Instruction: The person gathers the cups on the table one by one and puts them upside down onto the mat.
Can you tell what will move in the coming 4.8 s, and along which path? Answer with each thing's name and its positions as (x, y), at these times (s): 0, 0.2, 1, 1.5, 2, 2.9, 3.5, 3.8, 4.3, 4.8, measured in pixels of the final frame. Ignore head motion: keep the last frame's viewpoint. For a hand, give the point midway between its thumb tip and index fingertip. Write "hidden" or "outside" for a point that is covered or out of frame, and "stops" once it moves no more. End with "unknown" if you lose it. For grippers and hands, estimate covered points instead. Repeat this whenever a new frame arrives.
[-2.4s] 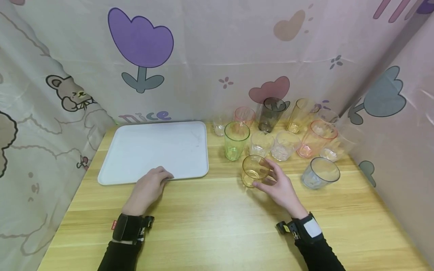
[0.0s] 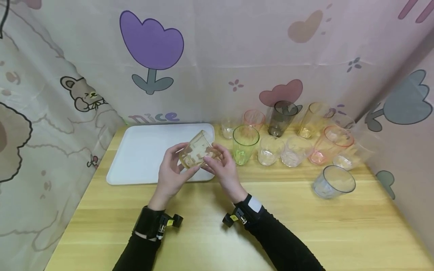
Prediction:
short amber glass: (197, 151) (196, 150) (178, 138) (165, 132) (151, 128) (134, 130) stops
left hand: (192, 156) (192, 157) (173, 139) (162, 128) (150, 121) (131, 122) (132, 120) (130, 116) (162, 129) (212, 162)
right hand: (211, 151) (210, 150) (207, 172) (211, 181) (210, 183) (210, 183) (209, 183) (208, 175) (232, 140) (257, 132)

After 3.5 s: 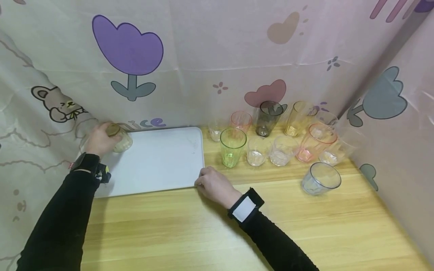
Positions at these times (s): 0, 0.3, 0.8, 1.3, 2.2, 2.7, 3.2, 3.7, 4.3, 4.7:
tall green glass: (233, 148) (233, 148) (233, 148) (233, 148) (232, 148) (232, 147) (232, 147) (226, 144) (209, 150) (207, 151)
left hand: (114, 127) (112, 123) (146, 135) (200, 167) (203, 184) (203, 184) (203, 184) (205, 174) (204, 158) (202, 159)
right hand: (199, 189) (197, 180) (218, 144) (244, 134) (242, 139) (239, 141) (238, 141) (237, 137) (234, 138) (228, 139)

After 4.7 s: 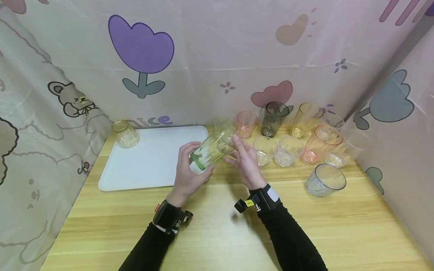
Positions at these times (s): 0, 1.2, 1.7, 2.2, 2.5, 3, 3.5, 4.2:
tall green glass: (213, 149) (185, 137) (166, 139) (132, 139) (121, 143) (118, 147) stops
left hand: (208, 156) (179, 143) (159, 140) (123, 136) (109, 133) (108, 134) stops
right hand: (234, 138) (206, 175) (207, 184) stops

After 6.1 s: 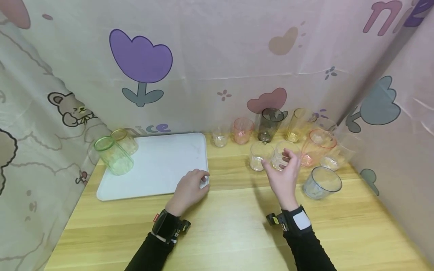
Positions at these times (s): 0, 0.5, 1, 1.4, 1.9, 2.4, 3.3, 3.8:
smooth clear glass: (260, 157) (260, 157) (260, 156) (259, 153) (258, 153) (245, 145) (217, 156) (214, 160)
left hand: (211, 183) (211, 185) (211, 185) (211, 184) (211, 185) (211, 184) (213, 165) (213, 167)
right hand: (279, 156) (272, 163) (266, 160) (265, 157) (263, 155) (254, 147) (228, 156) (223, 160)

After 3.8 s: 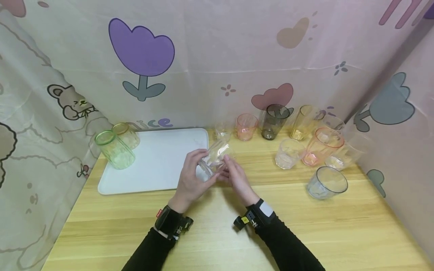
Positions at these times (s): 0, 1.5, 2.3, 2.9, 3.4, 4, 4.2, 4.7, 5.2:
smooth clear glass: (216, 157) (128, 146) (106, 172) (112, 174) stops
left hand: (215, 165) (128, 145) (98, 161) (105, 166) (107, 166) (101, 156) (111, 148) (169, 147) (205, 162)
right hand: (225, 158) (205, 184) (206, 187) (206, 188) (206, 188) (208, 171) (220, 154) (266, 133) (302, 140)

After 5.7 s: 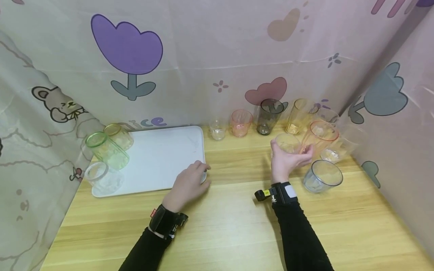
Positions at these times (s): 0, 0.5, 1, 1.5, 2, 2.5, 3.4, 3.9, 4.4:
faceted clear glass: (286, 147) (286, 148) (286, 147) (280, 147) (262, 140) (233, 145) (209, 161) (206, 160) (191, 150)
left hand: (212, 177) (207, 181) (207, 181) (207, 181) (208, 175) (207, 160) (208, 162) (206, 162) (190, 153)
right hand: (298, 142) (293, 146) (292, 147) (288, 144) (275, 138) (246, 142) (218, 152) (217, 152) (216, 155)

